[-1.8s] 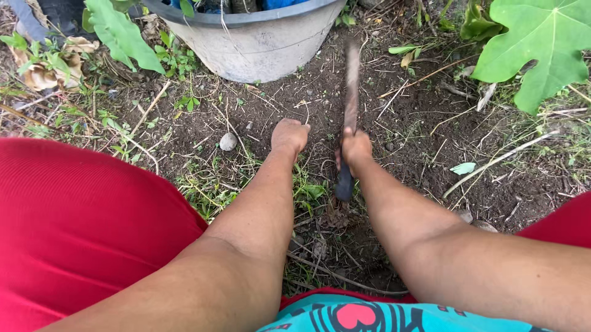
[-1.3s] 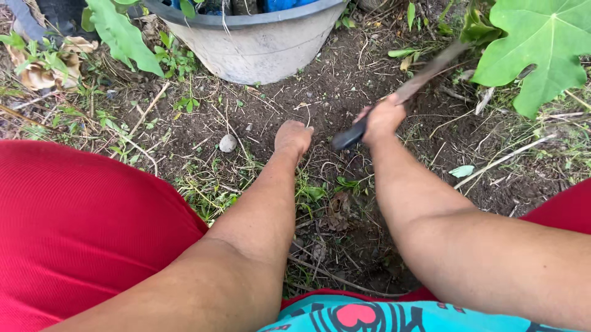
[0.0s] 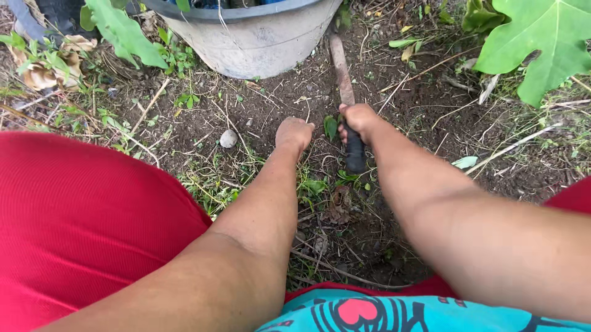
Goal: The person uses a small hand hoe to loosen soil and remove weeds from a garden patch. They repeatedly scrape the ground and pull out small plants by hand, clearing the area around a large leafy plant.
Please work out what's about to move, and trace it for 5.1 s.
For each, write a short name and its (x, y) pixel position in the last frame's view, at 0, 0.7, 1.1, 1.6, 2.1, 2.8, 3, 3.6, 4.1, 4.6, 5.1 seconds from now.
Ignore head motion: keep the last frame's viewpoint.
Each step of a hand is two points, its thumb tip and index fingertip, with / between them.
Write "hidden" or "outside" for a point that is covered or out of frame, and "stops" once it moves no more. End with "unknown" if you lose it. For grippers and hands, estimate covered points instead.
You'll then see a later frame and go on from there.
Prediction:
machete with black handle: (347, 100) (341, 120) (381, 98) (358, 129) (317, 127) (342, 151) (357, 111) (353, 159) (365, 141) (373, 149) (426, 141)
left hand: (312, 125)/(303, 128) (298, 131)/(292, 137) (305, 133)/(298, 142) (293, 132)/(286, 133) (308, 129)/(299, 129) (307, 137)/(309, 148) (308, 136)/(310, 145) (321, 134)/(312, 137) (344, 123)/(334, 126) (315, 135)/(308, 141) (413, 115)/(405, 121)
right hand: (347, 102)/(346, 112) (339, 130)/(341, 142) (377, 110)/(373, 126) (353, 144)/(362, 153) (323, 161)/(327, 154) (333, 181)/(350, 182) (340, 141)/(356, 148) (354, 197)/(369, 199) (354, 177)/(369, 180) (358, 180)/(369, 184) (407, 163)/(419, 176)

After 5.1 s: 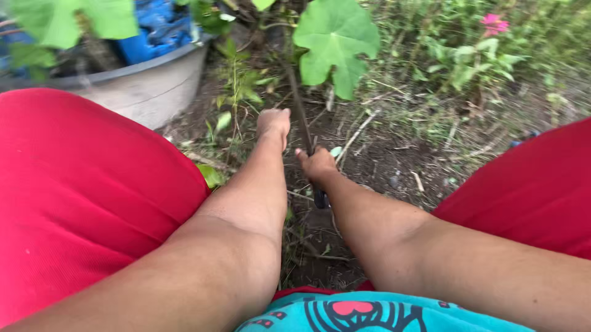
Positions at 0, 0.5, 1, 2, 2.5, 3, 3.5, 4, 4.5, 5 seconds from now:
machete with black handle: (305, 131) (320, 153) (355, 148) (359, 156) (369, 151) (368, 149) (357, 155) (370, 155) (376, 156) (397, 148)
long weed stem with leafy tip: hidden hidden (340, 30) (302, 141) (238, 154) (257, 147) (268, 153) (268, 162) stops
left hand: (289, 112)/(286, 119) (299, 115)/(302, 118) (355, 50)/(358, 53) (292, 144)/(289, 148) (240, 136)/(242, 143) (255, 120)/(257, 126) (265, 132)/(265, 132) stops
right hand: (295, 154)/(309, 162) (316, 169)/(324, 177) (347, 160)/(350, 175) (352, 169)/(355, 184) (361, 165)/(359, 180) (362, 164)/(361, 179) (362, 167)/(361, 185) (368, 167)/(366, 185) (374, 162)/(372, 182) (390, 161)/(383, 178)

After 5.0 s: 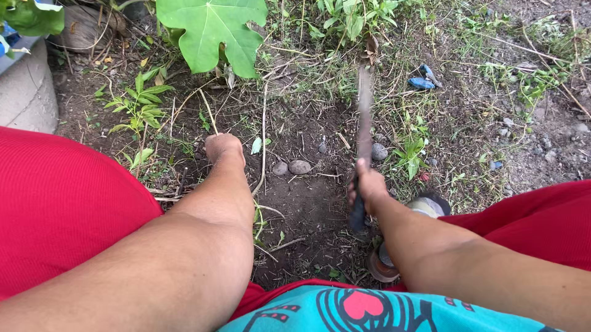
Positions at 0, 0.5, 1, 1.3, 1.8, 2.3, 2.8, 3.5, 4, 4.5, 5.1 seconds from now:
machete with black handle: (364, 148) (323, 175) (385, 140) (318, 179) (308, 191) (300, 184) (296, 179) (327, 147) (304, 163) (379, 137) (334, 163)
long weed stem with leafy tip: (235, 175) (251, 186) (252, 192) (262, 190) (267, 194) (261, 196) (262, 196) (265, 200) (266, 199) (265, 198) (261, 199)
long pale dry stick: (264, 136) (264, 136) (264, 136) (224, 130) (217, 133) (176, 168) (174, 175) stops
left hand: (223, 139)/(224, 139) (226, 140)/(227, 140) (227, 148)/(229, 149) (245, 148)/(248, 149) (239, 150)/(237, 153) (234, 155)/(233, 157) (236, 156)/(235, 158) (243, 158)/(242, 160) stops
right hand: (359, 161)/(353, 179) (321, 186)/(325, 199) (379, 152)/(364, 164) (325, 184)/(328, 198) (314, 197)/(328, 197) (309, 192)/(322, 186) (309, 182)/(318, 187) (320, 159)/(323, 175) (308, 167)/(318, 180) (372, 142)/(360, 156) (339, 161)/(335, 178)

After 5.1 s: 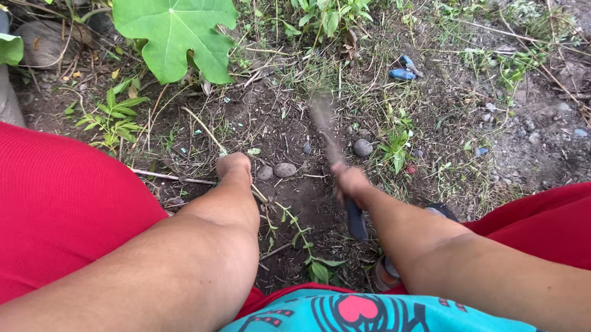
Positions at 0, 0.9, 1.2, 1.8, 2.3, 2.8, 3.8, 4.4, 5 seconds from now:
machete with black handle: (336, 161) (361, 146) (328, 153) (364, 126) (317, 170) (379, 148) (343, 145) (320, 163) (321, 167)
long weed stem with leafy tip: (263, 198) (291, 185) (290, 181) (291, 182) (287, 186) (295, 185) (286, 185) stops
left hand: (243, 156)/(244, 158) (277, 138)/(274, 142) (276, 134)/(274, 138) (271, 134)/(266, 138) (272, 139)/(268, 141) (274, 141)/(269, 144) (269, 134)/(266, 138) (280, 116)/(279, 121) (275, 114)/(275, 119)
right hand: (341, 159)/(337, 176) (355, 149)/(347, 168) (332, 160)/(332, 179) (357, 133)/(347, 149) (318, 177)/(322, 189) (375, 154)/(358, 165) (338, 141)/(334, 164) (321, 166)/(324, 185) (319, 169)/(321, 188)

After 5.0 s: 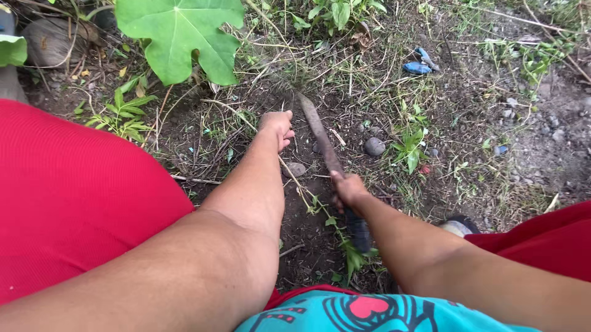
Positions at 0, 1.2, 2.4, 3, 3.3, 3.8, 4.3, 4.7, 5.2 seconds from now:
machete with black handle: (334, 168) (416, 100) (353, 135) (333, 160) (346, 143) (356, 151) (367, 145) (355, 162) (338, 162)
thin green weed stalk: (272, 26) (272, 26) (246, 54) (248, 51) (244, 55) (266, 82) (269, 107) (281, 117) (279, 104)
left hand: (289, 114)/(288, 119) (282, 101)/(284, 105) (274, 92)/(276, 96) (272, 89)/(276, 93) (263, 89)/(266, 93) (247, 109)/(244, 114) (266, 142)/(261, 150) (285, 151)/(277, 154) (289, 134)/(276, 135)
right hand: (333, 170)/(334, 189) (411, 104)/(388, 116) (349, 133)/(345, 157) (331, 165)/(341, 182) (344, 149)/(346, 170) (350, 153)/(352, 171) (366, 145)/(363, 163) (352, 168)/(356, 182) (334, 165)/(336, 177)

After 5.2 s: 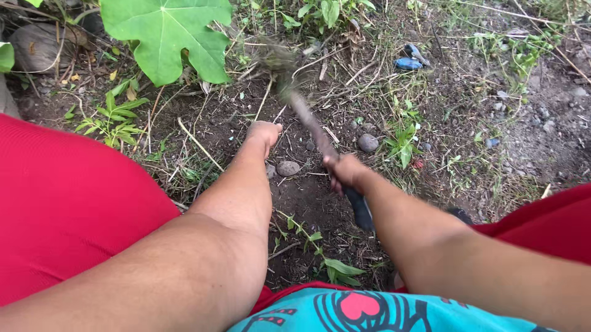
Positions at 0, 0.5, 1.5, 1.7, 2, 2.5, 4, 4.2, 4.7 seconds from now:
machete with black handle: (330, 155) (400, 101) (328, 140) (328, 155) (331, 112) (393, 130) (365, 125) (326, 124) (354, 125)
thin green weed stalk: (265, 97) (268, 97) (266, 90) (265, 91) (265, 92) (277, 93) (259, 93) (261, 93) (267, 92)
left hand: (280, 127)/(267, 129) (280, 123)/(272, 128) (280, 119)/(275, 127) (281, 118)/(278, 123) (282, 117)/(278, 121) (285, 119)/(280, 127) (275, 120)/(270, 124) (279, 120)/(274, 125) (281, 121)/(276, 126)
right hand: (326, 158)/(329, 170) (393, 104)/(377, 113) (319, 136)/(316, 148) (322, 162)/(319, 175) (319, 123)/(320, 126) (380, 130)/(379, 141) (354, 129)/(358, 136) (327, 145)/(336, 141) (347, 133)/(350, 144)

